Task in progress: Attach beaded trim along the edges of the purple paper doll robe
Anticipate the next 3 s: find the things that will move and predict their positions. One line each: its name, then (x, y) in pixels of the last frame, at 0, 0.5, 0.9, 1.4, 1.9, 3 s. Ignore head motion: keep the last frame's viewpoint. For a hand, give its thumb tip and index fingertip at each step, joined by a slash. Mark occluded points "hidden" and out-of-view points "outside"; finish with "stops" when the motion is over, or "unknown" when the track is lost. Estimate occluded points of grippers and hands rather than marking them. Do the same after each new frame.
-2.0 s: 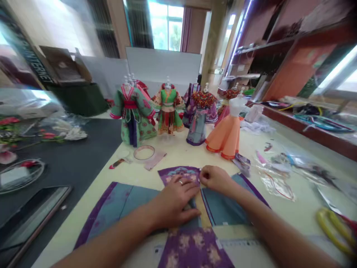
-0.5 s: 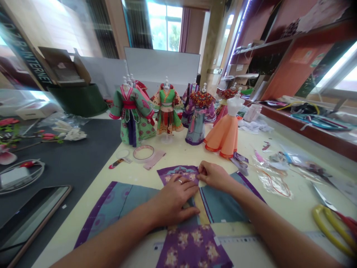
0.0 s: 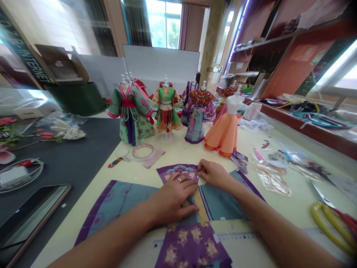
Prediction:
left hand: (199, 210)/(202, 189) (191, 195)/(197, 177) (189, 200)/(195, 177) (182, 173)/(184, 165) (169, 182)/(171, 183) (180, 206)/(182, 180)
right hand: (200, 173)/(199, 171) (205, 165)/(206, 166) (198, 174)/(200, 172) (205, 161)/(205, 163) (223, 230)/(220, 234) outside

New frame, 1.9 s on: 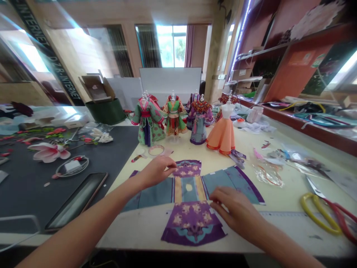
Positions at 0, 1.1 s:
left hand: (176, 168)/(177, 170) (185, 190)/(186, 172)
right hand: (213, 201)/(212, 205) (250, 249)/(241, 250)

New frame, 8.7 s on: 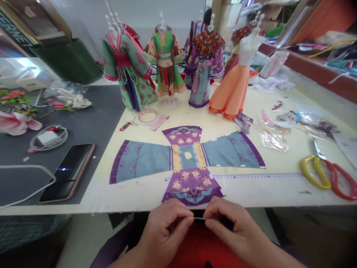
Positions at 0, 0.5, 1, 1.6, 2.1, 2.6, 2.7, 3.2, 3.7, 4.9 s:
short white beaded trim strip: (199, 218) (200, 214) (200, 206) (206, 209) (208, 203) (205, 204) (205, 204) (204, 206) stops
left hand: (190, 216)/(194, 220) (192, 216)/(195, 219) (190, 210)/(194, 213) (200, 213)/(204, 215) (203, 208)/(206, 213) (201, 207)/(205, 212) (201, 207)/(203, 212) (198, 211)/(199, 216) (199, 209)/(200, 218) (202, 208)/(199, 217)
right hand: (207, 219)/(209, 225) (211, 215)/(204, 215) (224, 219)/(216, 216) (225, 218)/(217, 206) (228, 218)/(218, 205) (226, 218)/(216, 205) (226, 218)/(215, 204) (226, 219)/(216, 203) stops

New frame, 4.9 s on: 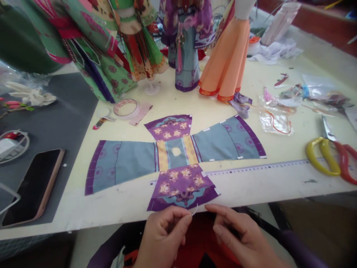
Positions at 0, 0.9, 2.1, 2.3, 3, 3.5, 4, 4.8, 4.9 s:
left hand: (192, 215)/(191, 222) (183, 210)/(185, 210) (181, 209)/(184, 208) (185, 211)/(186, 211) (192, 215)/(191, 219) (190, 211)/(191, 218) (188, 209)/(189, 216) stops
right hand: (217, 224)/(206, 208) (216, 225)/(206, 209) (214, 226)/(202, 206) (213, 226)/(200, 202) (218, 226)/(204, 205) (218, 225)/(203, 206) (220, 228)/(204, 207) (219, 227)/(204, 206) (217, 229)/(201, 208)

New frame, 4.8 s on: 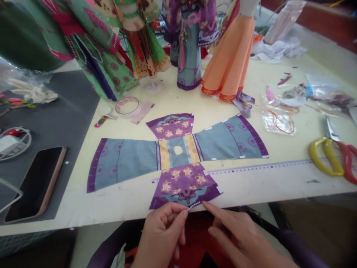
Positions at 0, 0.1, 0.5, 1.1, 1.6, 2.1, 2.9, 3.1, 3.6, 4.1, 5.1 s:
left hand: (188, 208)/(189, 216) (189, 209)/(189, 216) (189, 208)/(189, 215) (187, 212)/(189, 214) (186, 211)/(188, 216) (185, 215)/(189, 213) (181, 213)/(184, 205) (181, 213)/(184, 206) (180, 213)/(183, 207) (177, 215)/(182, 210) (176, 224)/(184, 209)
right hand: (222, 226)/(206, 205) (220, 228)/(203, 207) (214, 234)/(196, 208) (212, 227)/(196, 206) (213, 227)/(197, 206) (204, 226)/(190, 208) (207, 227)/(191, 206) (208, 227)/(190, 208) (208, 228)/(191, 209) (209, 227)/(191, 208) (210, 229)/(194, 208)

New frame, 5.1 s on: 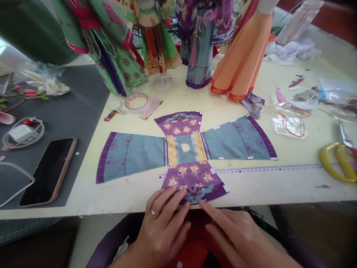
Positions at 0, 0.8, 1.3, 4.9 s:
left hand: (182, 219)/(191, 205) (184, 219)/(191, 204) (189, 221)/(195, 204) unknown
right hand: (217, 226)/(201, 204) (215, 215)/(201, 204) (213, 215)/(200, 204) outside

